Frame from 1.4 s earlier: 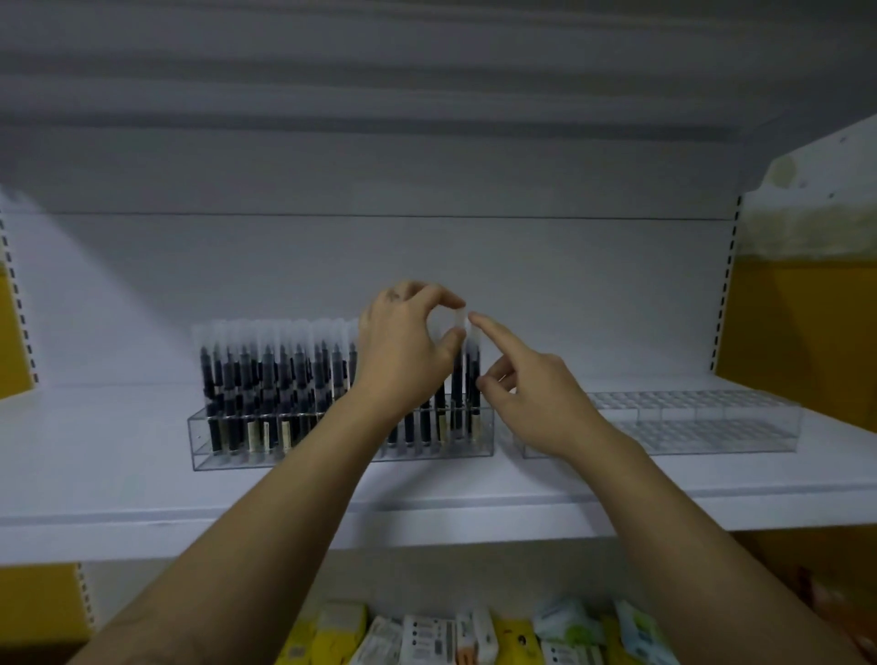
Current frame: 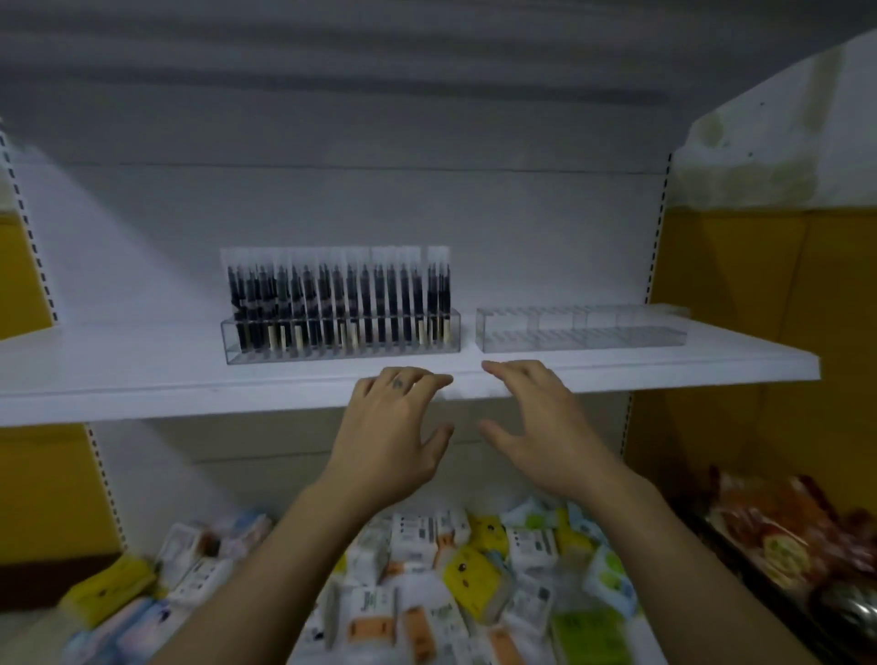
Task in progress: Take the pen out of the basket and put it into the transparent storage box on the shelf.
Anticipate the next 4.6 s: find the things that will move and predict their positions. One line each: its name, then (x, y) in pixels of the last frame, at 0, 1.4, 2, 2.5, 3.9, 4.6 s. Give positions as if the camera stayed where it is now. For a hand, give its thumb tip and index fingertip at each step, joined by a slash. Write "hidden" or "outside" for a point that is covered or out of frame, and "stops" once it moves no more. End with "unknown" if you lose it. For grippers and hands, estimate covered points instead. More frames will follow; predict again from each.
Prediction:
black pen with clear cap and cream end: hidden hidden hidden hidden (477, 645) (510, 486)
black pen with clear cap and cream end: hidden hidden hidden hidden (531, 640) (550, 470)
left hand: (453, 420)/(451, 371) outside outside outside (484, 607)/(474, 563) (536, 449)/(526, 412)
right hand: (475, 413)/(481, 352) outside outside outside (516, 608)/(531, 637) (534, 438)/(539, 397)

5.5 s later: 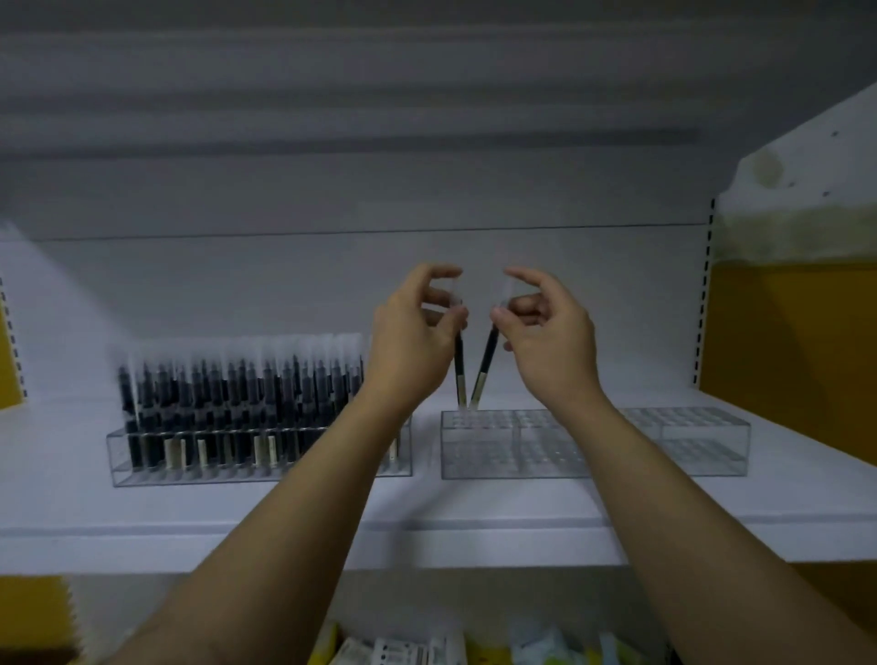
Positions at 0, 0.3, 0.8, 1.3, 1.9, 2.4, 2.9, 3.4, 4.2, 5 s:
black pen with clear cap and cream end: (459, 350) (458, 358) (458, 403) (457, 399) stops
black pen with clear cap and cream end: (489, 350) (491, 352) (474, 394) stops
left hand: (465, 301)/(464, 271) (464, 315)/(466, 287) (463, 348)/(467, 326) (459, 357)/(461, 328) (461, 438)/(441, 375) outside outside outside outside outside
right hand: (495, 305)/(504, 268) (493, 314)/(502, 279) (476, 368)/(467, 318) (473, 375)/(465, 314) (488, 408)/(492, 339) outside outside outside outside outside

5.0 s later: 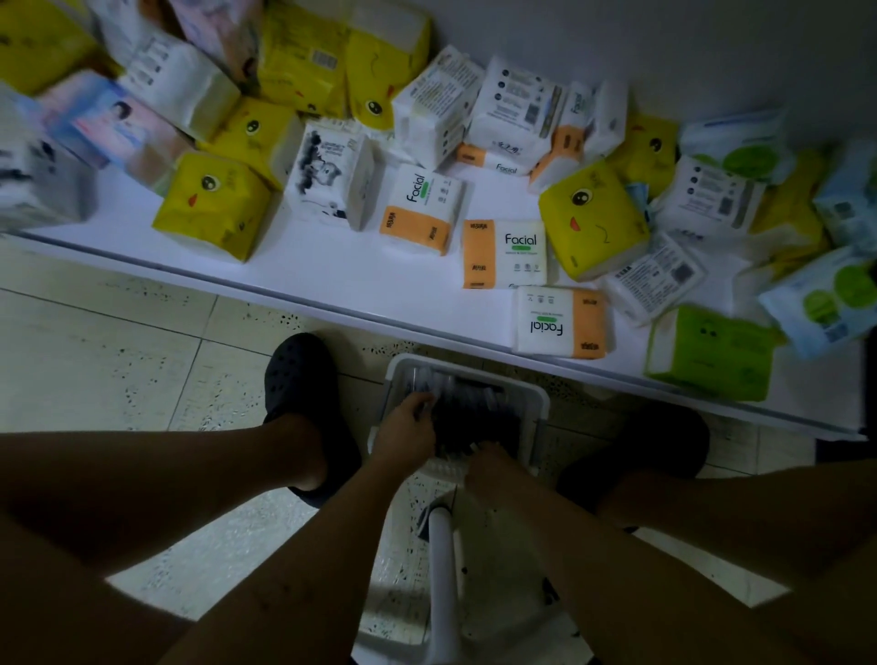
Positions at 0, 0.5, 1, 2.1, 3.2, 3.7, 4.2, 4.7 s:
left hand: (427, 412)/(435, 394) (429, 419)/(447, 414) (481, 389)/(486, 397) unknown
right hand: (471, 477)/(471, 451) (484, 471)/(485, 451) (497, 436)/(496, 456) unknown

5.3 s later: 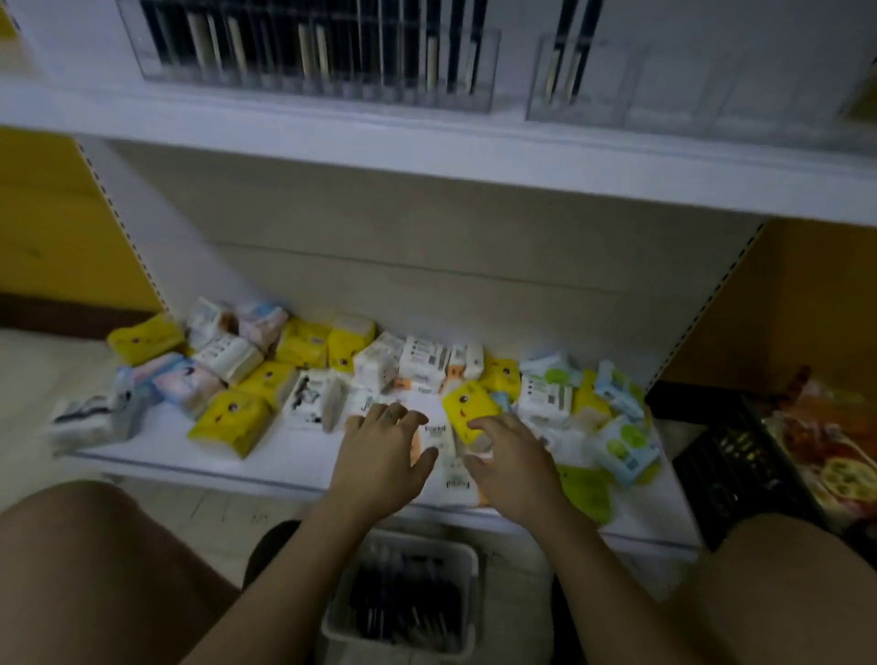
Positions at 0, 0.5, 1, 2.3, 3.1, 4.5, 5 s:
black pen with clear cap: hidden hidden hidden hidden (387, 627) (501, 390) (568, 203)
black pen with clear cap and cream end: hidden hidden hidden hidden hidden (548, 380) (605, 220)
left hand: (437, 443)/(426, 412) (398, 554)/(396, 552) (401, 611)/(398, 616) (384, 622)/(389, 602) (383, 584)/(393, 587) (514, 344)/(520, 351) (634, 79)/outside
right hand: (462, 450)/(465, 417) (435, 579)/(431, 585) (445, 620)/(446, 635) (418, 631)/(422, 644) (422, 612)/(433, 620) (562, 378)/(543, 367) (646, 114)/outside

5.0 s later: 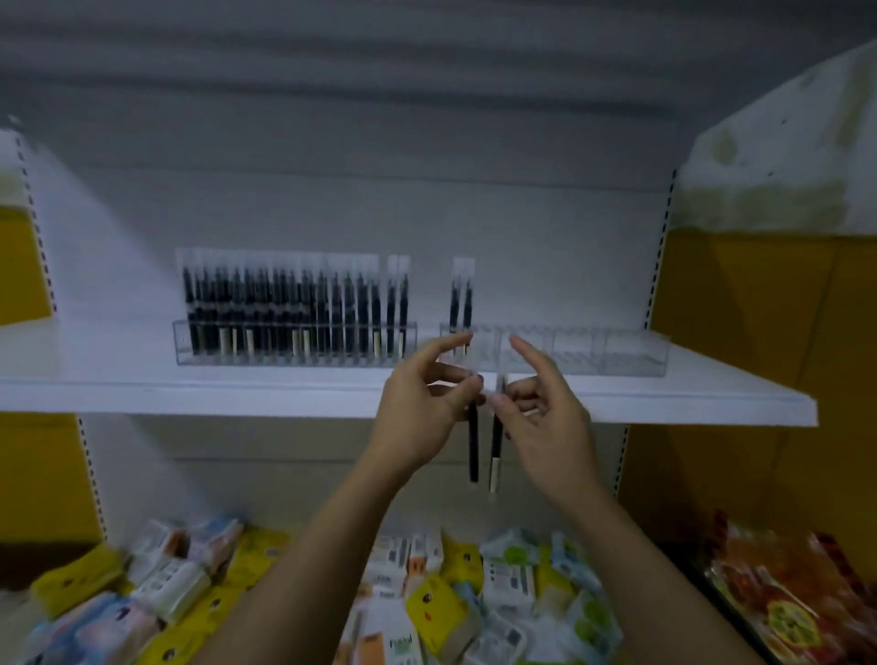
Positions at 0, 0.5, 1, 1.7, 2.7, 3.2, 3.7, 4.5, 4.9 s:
black pen with clear cap: (473, 422) (457, 290) (453, 291) (453, 325) (455, 310) stops
black pen with clear cap and cream end: (497, 432) (494, 294) (480, 286) (468, 324) (470, 310) stops
left hand: (480, 377)/(475, 336) (462, 241)/(461, 205) (454, 238)/(455, 209) (459, 280)/(463, 254) (430, 444)/(424, 410) (404, 662)/(392, 620) outside outside outside
right hand: (491, 392)/(505, 341) (495, 254)/(506, 215) (483, 250)/(491, 213) (472, 306)/(470, 246) (455, 446)/(455, 389) outside/(430, 625) outside outside outside

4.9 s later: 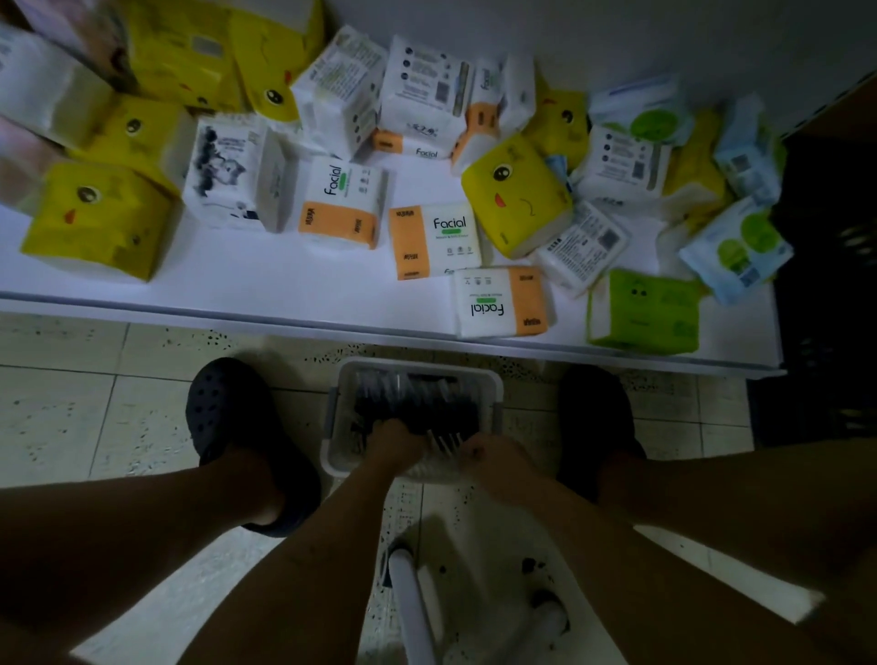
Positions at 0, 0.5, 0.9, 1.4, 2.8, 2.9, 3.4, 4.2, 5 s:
black pen with clear cap and cream end: hidden (362, 398) (359, 401) (377, 428) (535, 433) (583, 429) hidden hidden hidden
black pen with clear cap: hidden hidden hidden hidden (628, 374) (693, 352) hidden hidden hidden
left hand: (422, 440)/(418, 439) (389, 453)/(378, 405) (370, 429)/(379, 400) (367, 444)/(381, 433) (566, 355)/(569, 382) (636, 332)/(625, 364) unknown
right hand: (465, 459)/(461, 460) (431, 450)/(432, 459) (423, 457)/(410, 420) (434, 458)/(440, 474) (598, 379)/(616, 416) (689, 351)/(659, 392) unknown

